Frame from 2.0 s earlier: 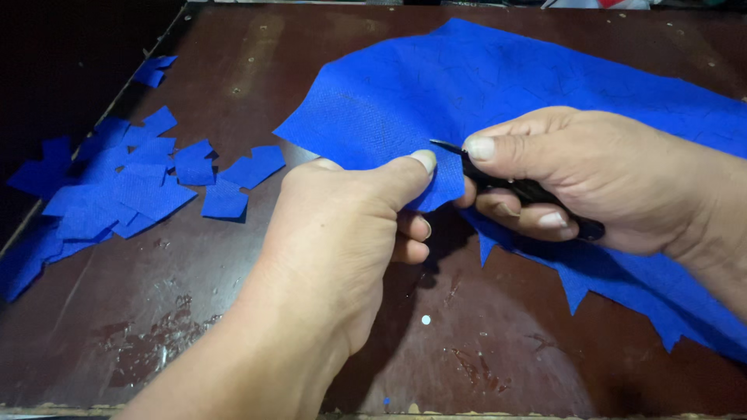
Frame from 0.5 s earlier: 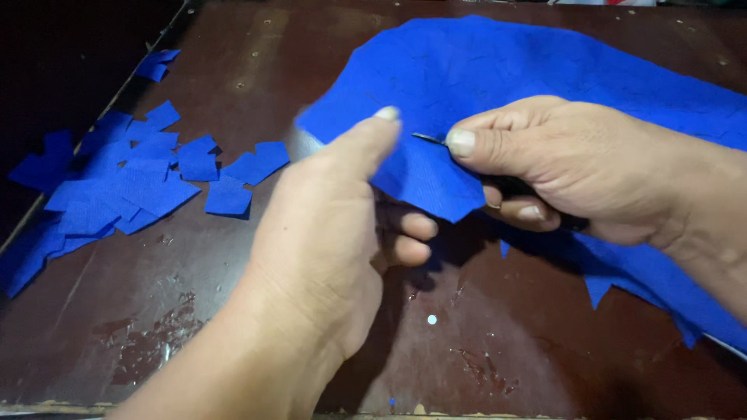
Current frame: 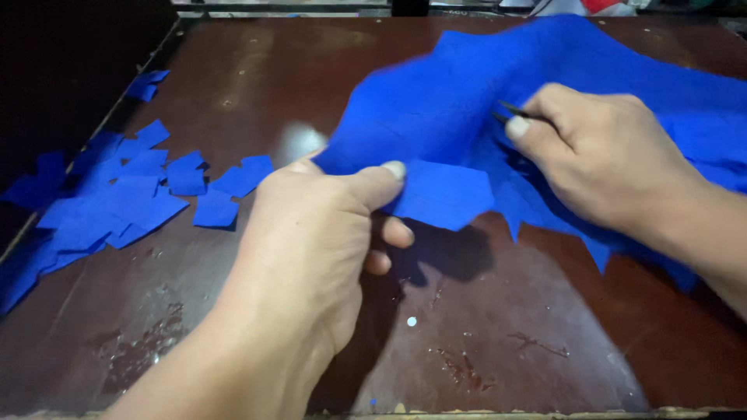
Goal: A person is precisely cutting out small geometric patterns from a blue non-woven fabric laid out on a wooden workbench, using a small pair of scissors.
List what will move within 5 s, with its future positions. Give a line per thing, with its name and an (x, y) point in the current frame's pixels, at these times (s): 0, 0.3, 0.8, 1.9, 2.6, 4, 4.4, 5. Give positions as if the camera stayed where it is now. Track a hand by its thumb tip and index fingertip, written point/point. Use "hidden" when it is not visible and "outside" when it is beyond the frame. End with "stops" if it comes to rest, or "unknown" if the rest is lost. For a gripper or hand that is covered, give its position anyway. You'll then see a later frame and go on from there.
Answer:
large blue fabric sheet: (537, 82) (510, 51) (567, 94) (590, 69) (731, 97) (696, 104) stops
black thread snips: (525, 119) (468, 98) (549, 273) (543, 143) (657, 305) (647, 273) stops
left hand: (400, 167)/(384, 171) (399, 168)/(390, 175) (411, 132)/(394, 135) (455, 233)/(458, 219) (563, 160)/(538, 194) (593, 164)/(547, 184) (596, 166)/(558, 183) (596, 169)/(557, 184)
right hand: (517, 125)/(527, 139) (469, 99)/(467, 99) (524, 200)/(477, 234) (567, 99)/(540, 135) (648, 226)/(583, 249) (643, 185)/(607, 261) (643, 188)/(612, 262) (631, 193)/(619, 263)

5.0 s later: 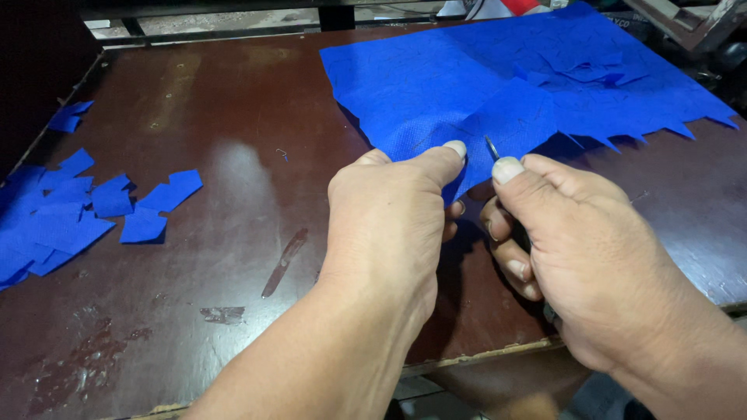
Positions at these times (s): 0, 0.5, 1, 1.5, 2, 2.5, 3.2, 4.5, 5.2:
left hand: (460, 145)/(432, 161) (460, 146)/(427, 165) (462, 149)/(422, 171) (464, 150)/(429, 174) (461, 157)/(424, 175) (461, 158)/(431, 171) (460, 155)/(424, 173) (472, 161)/(428, 185) (470, 169)/(437, 182)
right hand: (498, 163)/(496, 223) (496, 160)/(493, 226) (493, 161)/(497, 223) (496, 157)/(496, 221) (495, 153)/(493, 213) (497, 154)/(499, 204) (505, 160)/(480, 225) (506, 149)/(505, 207) (501, 155)/(526, 222)

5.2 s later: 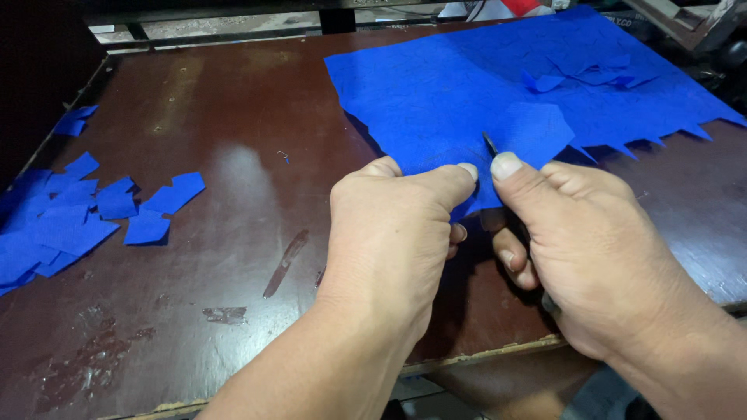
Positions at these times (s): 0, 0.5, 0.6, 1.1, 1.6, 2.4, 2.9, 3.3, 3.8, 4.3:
large blue fabric sheet: (518, 89) (518, 91) (519, 90) (497, 107) (453, 160) stops
black thread snips: (516, 224) (520, 225) (521, 227) (596, 103) (498, 140) (517, 143) (511, 117) (505, 131) (508, 128) (513, 124)
small blue hexagonal fabric piece: (535, 134) (546, 128) (547, 127) (649, 9) (519, 66) (396, 98) (447, 142) (438, 127) (432, 116) (442, 127)
left hand: (469, 170)/(436, 183) (470, 175)/(448, 184) (470, 175)/(439, 181) (431, 192)/(401, 203) (397, 131)/(370, 105) (405, 102)/(403, 92) (430, 134)/(426, 120) (432, 133)/(419, 116) (429, 127)/(424, 112) (432, 110)/(424, 121)
right hand: (500, 156)/(525, 222) (508, 157)/(536, 224) (510, 158)/(516, 219) (580, 88)/(519, 128) (492, 93)/(467, 125) (492, 83)/(471, 108) (469, 126)/(468, 120) (461, 119)/(473, 109) (478, 83)/(462, 90) (458, 126)/(471, 109)

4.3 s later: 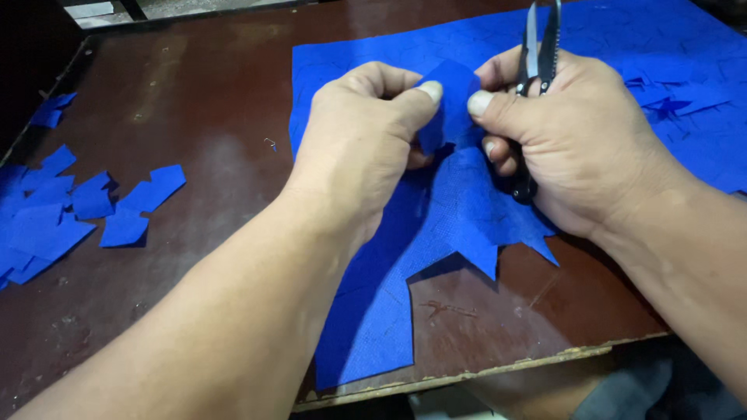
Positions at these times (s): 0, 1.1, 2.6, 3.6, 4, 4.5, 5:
black thread snips: (533, 99) (530, 129) (502, 103) (515, 166) (517, 171) (513, 177) (499, 179)
small blue hexagonal fabric piece: (449, 105) (408, 88) (429, 68) (407, 85) (412, 82) (403, 65) (413, 82)
left hand: (437, 85)/(428, 100) (413, 76)/(400, 84) (413, 76)/(397, 100) (399, 93)/(382, 98) (402, 93)/(399, 87) (393, 82)/(382, 98) (402, 84)/(393, 88)
right hand: (468, 103)/(483, 82) (516, 74)/(471, 78) (450, 78)/(473, 63) (484, 111)/(437, 148) (492, 121)/(441, 137) (482, 123)/(441, 162) (465, 142)/(432, 175)

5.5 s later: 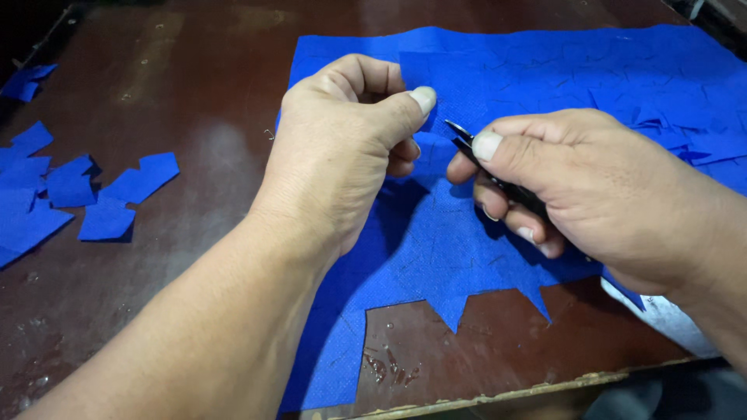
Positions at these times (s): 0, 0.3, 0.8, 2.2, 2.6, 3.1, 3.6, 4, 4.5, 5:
black thread snips: (514, 190) (512, 193) (515, 195) (531, 49) (543, 121) (543, 118) (524, 161) (515, 176) stops
small blue hexagonal fabric piece: (444, 93) (445, 95) (447, 96) (473, 141) (467, 81) (462, 99) (430, 88) (435, 91) (443, 95) (445, 93)
left hand: (431, 89)/(410, 98) (432, 92)/(407, 103) (420, 77)/(413, 99) (467, 129)/(457, 128) (473, 93)/(445, 120) (458, 78)/(437, 113) (431, 86)/(407, 110) (430, 84)/(402, 114) (439, 88)/(411, 117) (443, 86)/(417, 120)
right hand: (479, 139)/(450, 185) (476, 147)/(454, 189) (473, 146)/(453, 190) (485, 105)/(480, 87) (491, 89)/(502, 81) (473, 97)/(495, 94) (502, 87)/(456, 119) (484, 110)/(449, 149) (488, 110)/(460, 146) (484, 110)/(457, 146)

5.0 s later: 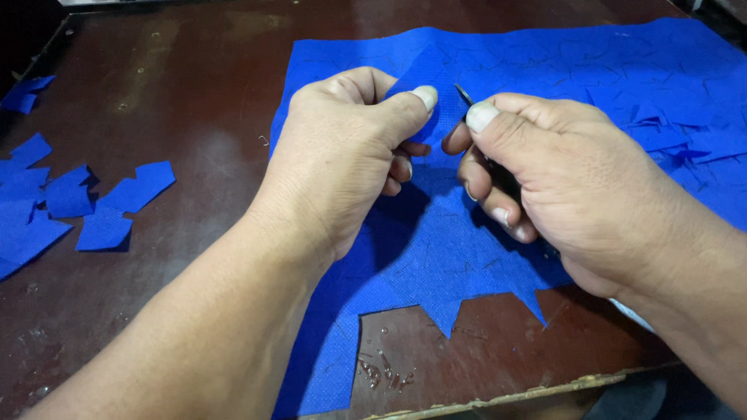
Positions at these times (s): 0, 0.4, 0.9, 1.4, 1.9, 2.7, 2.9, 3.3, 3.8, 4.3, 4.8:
black thread snips: (503, 175) (509, 171) (501, 176) (503, 178) (504, 176) (517, 166) (533, 152) (530, 136) (513, 190) (505, 193) (505, 193)
small blue hexagonal fabric piece: (434, 96) (430, 91) (430, 90) (431, 90) (438, 97) (448, 109) (466, 154) (454, 95) (423, 98) (433, 105) (436, 102)
left hand: (433, 88)/(407, 123) (423, 85)/(401, 117) (427, 85)/(402, 119) (428, 86)/(406, 119) (438, 91)/(411, 123) (446, 112)/(424, 132) (452, 156)/(459, 151) (437, 96)/(416, 118) (403, 75)/(385, 104) (415, 89)/(398, 112) (419, 87)/(399, 113)
right hand: (475, 111)/(449, 148) (486, 103)/(452, 144) (472, 113)/(450, 151) (471, 112)/(451, 150) (472, 107)/(453, 150) (497, 91)/(485, 132) (490, 82)/(476, 90) (485, 97)/(492, 90) (483, 119)/(444, 160) (469, 123)/(444, 162) (469, 124)/(451, 161)

